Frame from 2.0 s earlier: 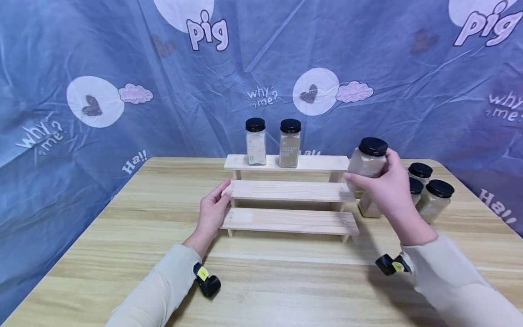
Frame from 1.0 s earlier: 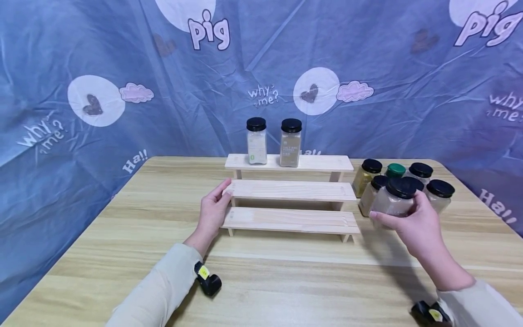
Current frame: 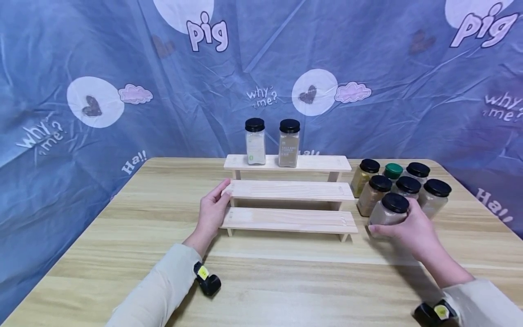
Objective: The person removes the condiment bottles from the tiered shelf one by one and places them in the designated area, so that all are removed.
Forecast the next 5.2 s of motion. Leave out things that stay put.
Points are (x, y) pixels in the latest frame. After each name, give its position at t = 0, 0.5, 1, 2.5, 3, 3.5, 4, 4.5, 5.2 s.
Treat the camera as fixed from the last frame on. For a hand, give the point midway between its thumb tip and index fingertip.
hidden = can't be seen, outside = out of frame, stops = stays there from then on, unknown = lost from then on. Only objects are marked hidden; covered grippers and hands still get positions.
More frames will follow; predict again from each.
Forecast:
black-lidded jar of brown pepper: (288, 144) (288, 144) (288, 144) (288, 144) (288, 144) (288, 144) (289, 143) (289, 143) (300, 143)
right hand: (390, 216) (389, 218) (399, 204) (346, 142) (322, 141) (300, 140) (291, 144) (292, 144) (303, 144)

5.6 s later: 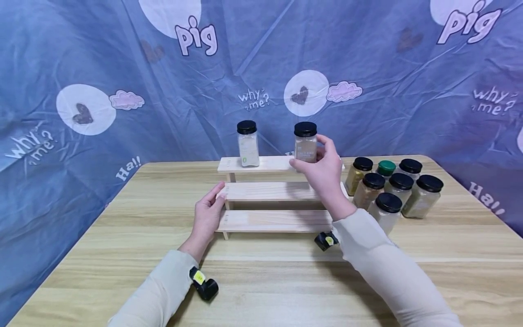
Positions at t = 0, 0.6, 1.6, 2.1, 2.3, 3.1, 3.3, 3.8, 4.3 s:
black-lidded jar of brown pepper: (305, 146) (328, 152) (384, 163) (409, 175) (420, 182) (424, 198) (419, 200) (413, 211) (408, 216)
right hand: (309, 147) (332, 151) (388, 166) (417, 177) (426, 184) (427, 199) (426, 205) (421, 215) (412, 221)

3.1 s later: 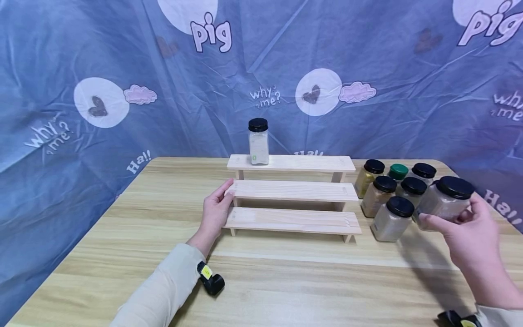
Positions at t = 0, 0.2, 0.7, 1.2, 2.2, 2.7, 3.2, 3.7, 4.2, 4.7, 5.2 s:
black-lidded jar of brown pepper: (443, 203) (437, 206) (431, 216) (426, 222) stops
right hand: (442, 204) (440, 211) (434, 221) (424, 227) (442, 205) (451, 175) (408, 149) (362, 141) (324, 145) (293, 143) (275, 141)

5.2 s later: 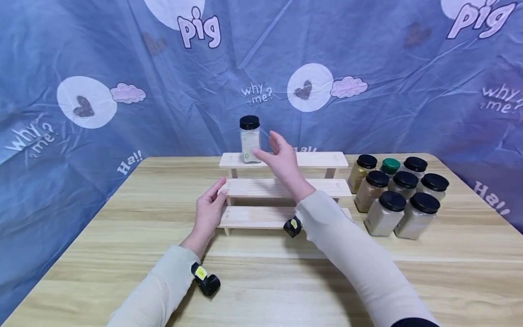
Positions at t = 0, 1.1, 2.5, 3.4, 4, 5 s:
black-lidded jar of white salt: (250, 139) (250, 138) (290, 131) (350, 139) (393, 152) (474, 179)
right hand: (267, 139) (253, 139) (289, 134) (345, 142) (390, 156) (471, 181)

